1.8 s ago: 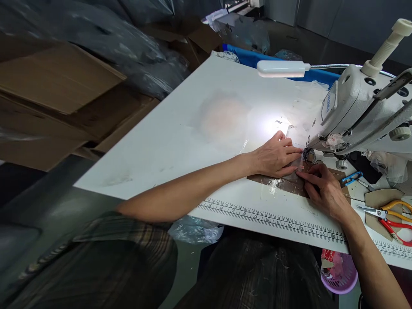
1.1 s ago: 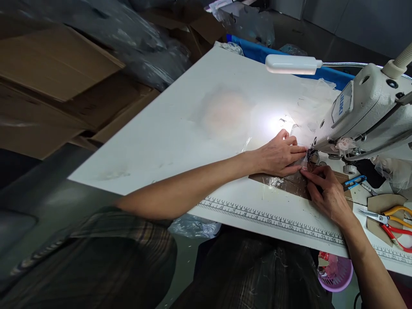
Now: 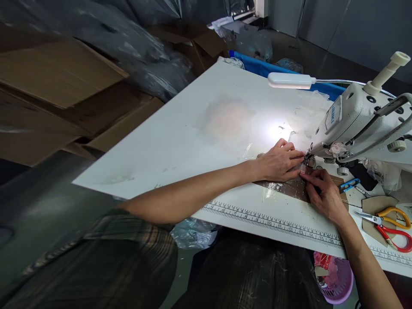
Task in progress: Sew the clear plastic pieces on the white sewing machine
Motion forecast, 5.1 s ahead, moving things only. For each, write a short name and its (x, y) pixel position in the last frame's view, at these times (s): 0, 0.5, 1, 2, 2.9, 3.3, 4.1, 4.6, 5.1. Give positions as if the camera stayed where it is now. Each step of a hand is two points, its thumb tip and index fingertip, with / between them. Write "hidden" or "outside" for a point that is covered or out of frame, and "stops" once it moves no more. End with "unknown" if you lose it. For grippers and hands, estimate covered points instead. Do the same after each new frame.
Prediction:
clear plastic piece: (297, 175) (298, 172) (297, 165) (297, 160) (298, 159) (297, 158) (298, 152) (298, 149) (297, 148)
left hand: (301, 170)/(302, 163) (301, 169)/(303, 158) (296, 176)/(295, 178) (298, 172)/(298, 176) (295, 169)/(295, 174) (297, 171)/(296, 175) (293, 177)/(295, 174) (295, 177)/(297, 169) (295, 178)/(299, 165)
right hand: (309, 182)/(297, 174) (309, 183)/(297, 175) (308, 183)/(298, 173) (309, 179)/(301, 167) (310, 179)/(301, 167) (310, 179)/(301, 168) (307, 176)/(302, 167) (308, 177)/(302, 167) (326, 162)/(317, 166)

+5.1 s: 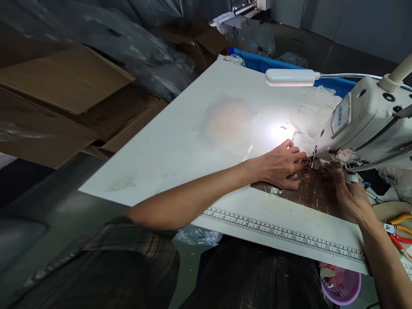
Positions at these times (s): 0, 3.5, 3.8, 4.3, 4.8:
clear plastic piece: (301, 149) (298, 136) (295, 131) (302, 123) hidden
left hand: (299, 181)/(303, 167) (292, 133)/(311, 133) (289, 126)/(308, 123) (286, 131)/(290, 129) (249, 108)/(257, 105)

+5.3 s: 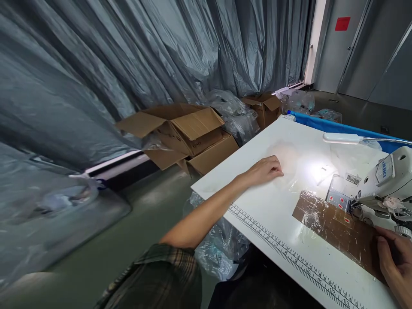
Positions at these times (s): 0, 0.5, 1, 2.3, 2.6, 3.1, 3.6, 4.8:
clear plastic piece: (286, 170) (282, 162) (321, 216) (334, 231) (328, 208) (330, 211) (332, 220) (334, 225)
left hand: (283, 174)/(279, 176) (282, 156)/(273, 166) (317, 207)/(318, 206) (337, 215)/(335, 213) (325, 187)/(326, 188) (337, 188)/(342, 189) (345, 220)/(344, 205) (341, 222)/(335, 223)
right hand: (377, 238)/(375, 231) (376, 243)/(369, 231) (376, 240)/(367, 231) (347, 248)/(329, 234) (349, 218)/(348, 221) (351, 223)/(350, 219) (351, 224)/(348, 224) (353, 229)/(341, 215)

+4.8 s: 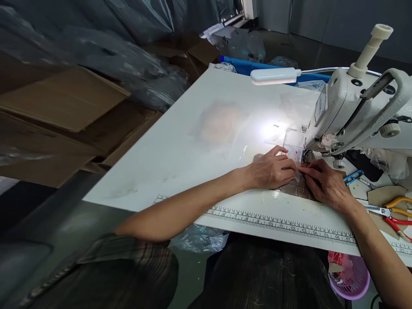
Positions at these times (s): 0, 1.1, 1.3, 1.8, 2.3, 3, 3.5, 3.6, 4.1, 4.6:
clear plastic piece: (290, 179) (292, 179) (291, 178) (289, 177) (291, 175) (292, 170) (291, 170) (291, 170) (292, 169) (292, 166)
left hand: (294, 174)/(291, 176) (296, 176)/(292, 179) (295, 176)/(290, 178) (295, 176)/(292, 177) (294, 170)/(295, 167) (297, 169)/(301, 161) (296, 169)/(300, 161) (296, 168)/(300, 161) (296, 169)/(300, 161) (296, 168)/(298, 164)
right hand: (306, 176)/(296, 167) (309, 177)/(298, 168) (315, 175)/(303, 166) (307, 185)/(294, 178) (307, 185)/(295, 179) (308, 179)/(298, 170) stops

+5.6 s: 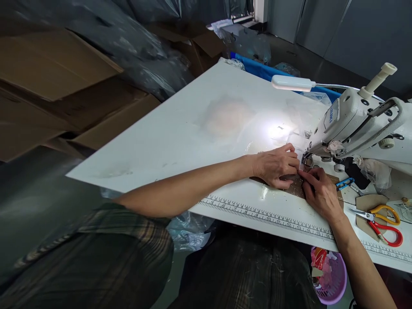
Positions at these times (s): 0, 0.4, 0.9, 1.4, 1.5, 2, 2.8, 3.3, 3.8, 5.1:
clear plastic piece: (291, 160) (290, 155) (290, 151) (291, 149) (291, 148) (290, 147) (283, 145) (268, 160) stops
blue thread snips: (344, 183) (344, 183) (344, 183) (344, 183) (344, 183) (344, 183) (339, 185) (317, 181) (294, 168) (294, 173)
left hand: (291, 181)/(291, 179) (290, 180)/(292, 178) (291, 179)/(294, 174) (294, 179)/(294, 166) (294, 179)/(294, 165) (294, 176)/(297, 161) (289, 151)/(287, 154) (277, 172)/(280, 167) (276, 176)/(282, 171) (279, 182)/(283, 178)
right hand: (306, 179)/(297, 170) (305, 179)/(298, 169) (304, 177)/(300, 166) (304, 176)/(300, 165) (306, 173)/(301, 166) (322, 170)/(316, 171) (335, 187)/(328, 174) (317, 184)/(310, 177) (289, 166)/(297, 174) (288, 172)/(298, 178)

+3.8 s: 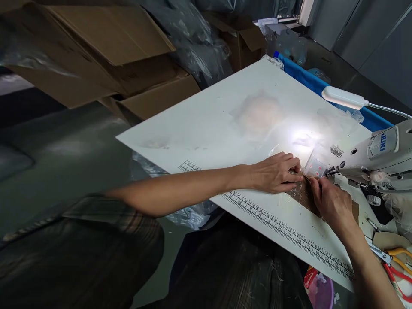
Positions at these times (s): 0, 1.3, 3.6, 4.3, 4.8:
clear plastic piece: hidden hidden (267, 119) (284, 148) (295, 171)
blue thread snips: (312, 182) (312, 187) (345, 202) (349, 210) (353, 210)
left hand: (295, 186)/(301, 182) (297, 193)/(301, 190) (267, 123)/(271, 122) (284, 144)/(279, 150) (295, 158)/(294, 158)
right hand: (310, 179)/(315, 189) (307, 185)/(315, 193) (339, 205)/(340, 195) (344, 205)/(341, 196) (350, 205)/(344, 196)

